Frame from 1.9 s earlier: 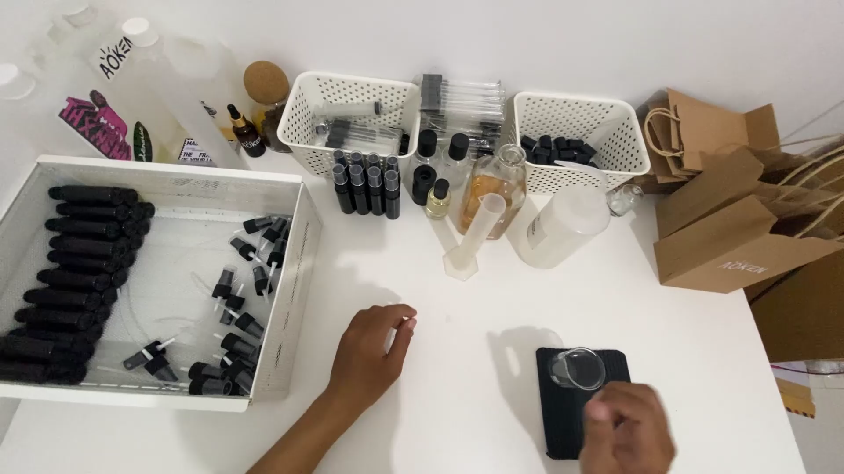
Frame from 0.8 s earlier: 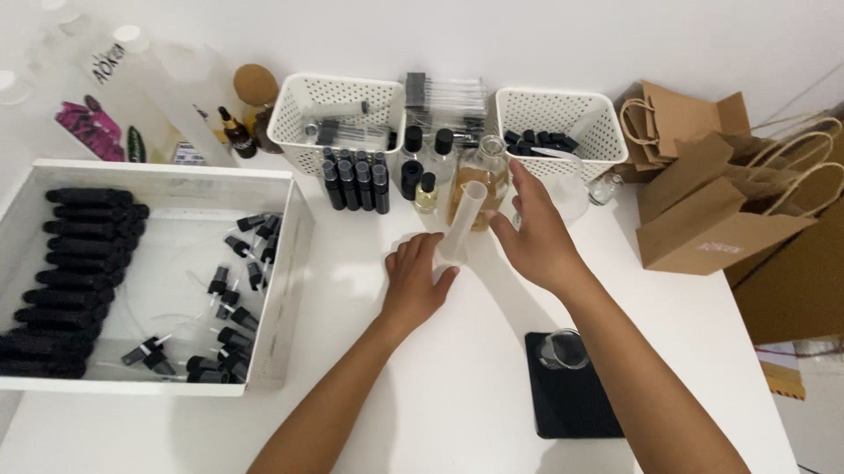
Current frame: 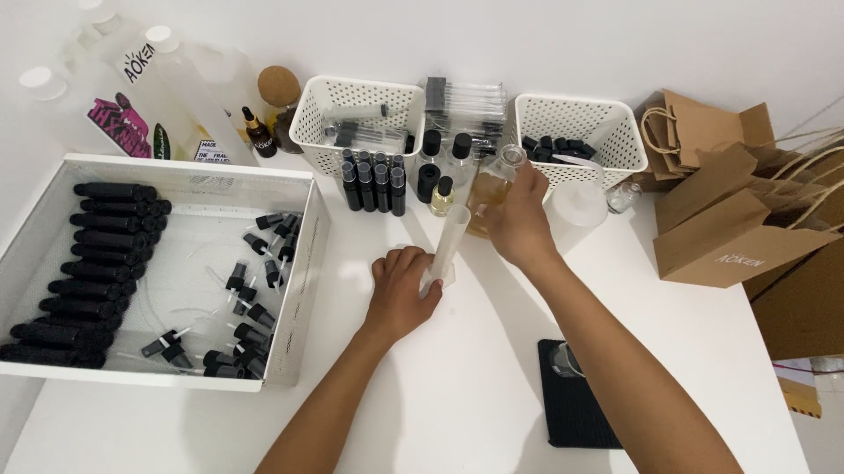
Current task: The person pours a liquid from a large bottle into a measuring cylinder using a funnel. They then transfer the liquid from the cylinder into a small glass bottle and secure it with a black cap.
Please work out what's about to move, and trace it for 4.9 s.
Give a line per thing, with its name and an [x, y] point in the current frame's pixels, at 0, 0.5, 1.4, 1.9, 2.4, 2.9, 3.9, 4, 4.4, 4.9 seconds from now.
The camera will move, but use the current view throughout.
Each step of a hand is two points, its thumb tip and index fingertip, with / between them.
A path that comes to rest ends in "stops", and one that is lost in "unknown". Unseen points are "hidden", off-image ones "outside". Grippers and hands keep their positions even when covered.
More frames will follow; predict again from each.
glass bottle of amber liquid: [496, 194] [491, 206] [491, 216] [491, 225] [493, 230] [493, 237] [527, 256] [525, 257] [523, 253] [525, 249]
right hand: [485, 215]/[520, 166] [475, 219]/[522, 187] [472, 232]/[521, 193] [471, 242]/[516, 198] [466, 248]/[513, 203] [476, 257]/[517, 208] [512, 285]/[527, 209] [511, 283]/[516, 208] [509, 287]/[494, 216] [511, 281]/[486, 217]

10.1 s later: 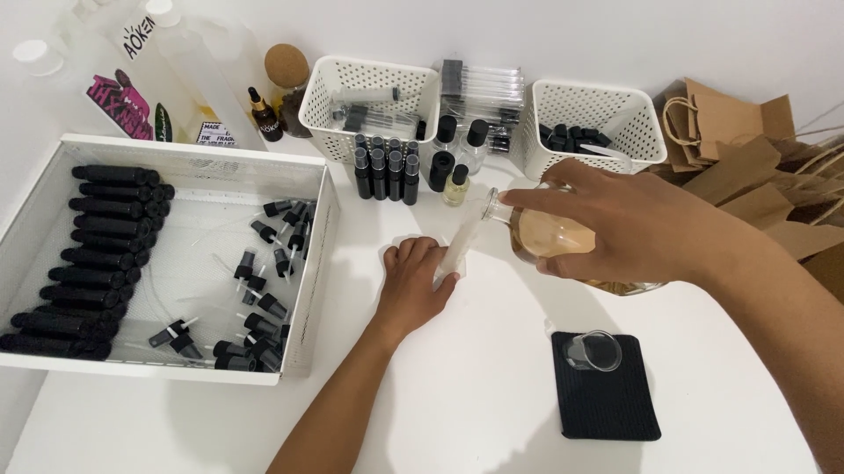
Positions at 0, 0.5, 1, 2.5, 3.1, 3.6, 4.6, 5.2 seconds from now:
glass bottle of amber liquid: [566, 236] [565, 236] [566, 236] [565, 236] [564, 235] [557, 239] [508, 202] [511, 187]
right hand: [548, 265]/[507, 200] [548, 265]/[507, 199] [547, 266]/[507, 201] [546, 264]/[507, 200] [545, 265]/[506, 201] [541, 271]/[511, 200] [489, 218]/[523, 160] [501, 199]/[542, 141]

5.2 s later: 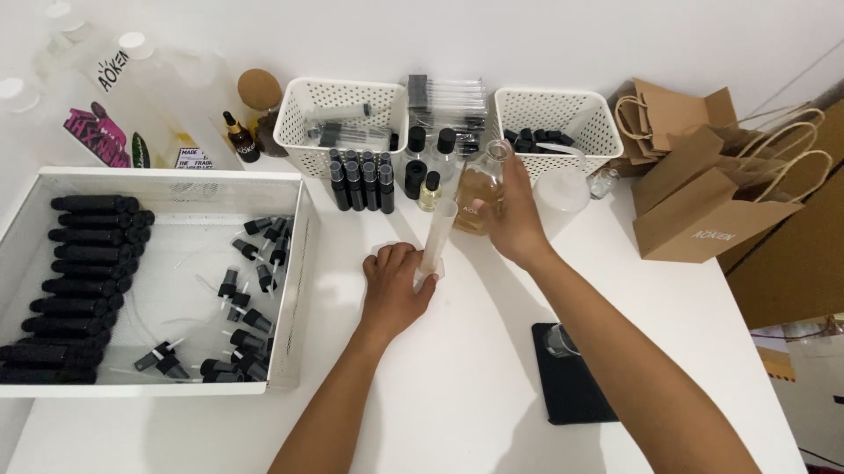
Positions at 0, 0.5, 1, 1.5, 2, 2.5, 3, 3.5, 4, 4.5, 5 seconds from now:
white plastic squeeze wash bottle: [559, 199] [559, 199] [559, 199] [559, 199] [559, 199] [559, 199] [559, 199] [554, 204] [578, 218] [567, 232] [562, 232]
right hand: [471, 200]/[504, 143] [498, 276]/[534, 213] [561, 429]/[554, 420] [572, 432]/[566, 425] [568, 430]/[562, 424] [575, 412]/[589, 432] [633, 305]/[639, 290] [531, 232]/[575, 180] [559, 263]/[592, 189] [552, 275]/[581, 197] [550, 275]/[565, 202]

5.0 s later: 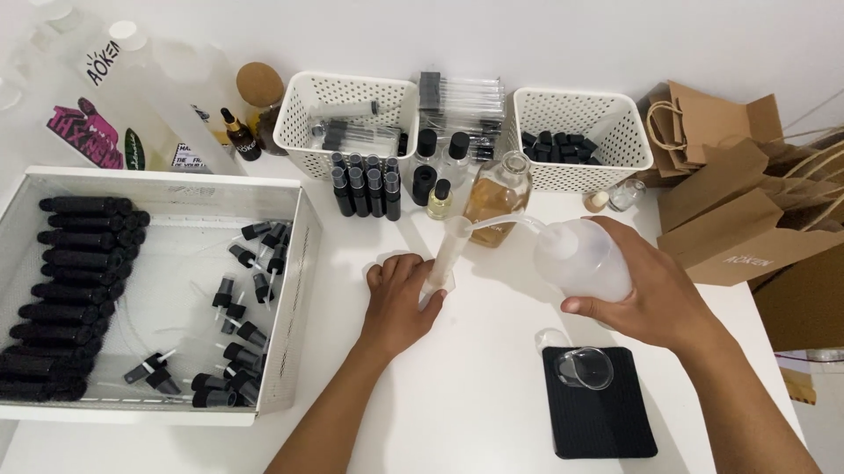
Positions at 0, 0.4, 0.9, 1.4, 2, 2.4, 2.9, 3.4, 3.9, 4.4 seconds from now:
right hand: [566, 306]/[587, 224] [569, 304]/[593, 216] stops

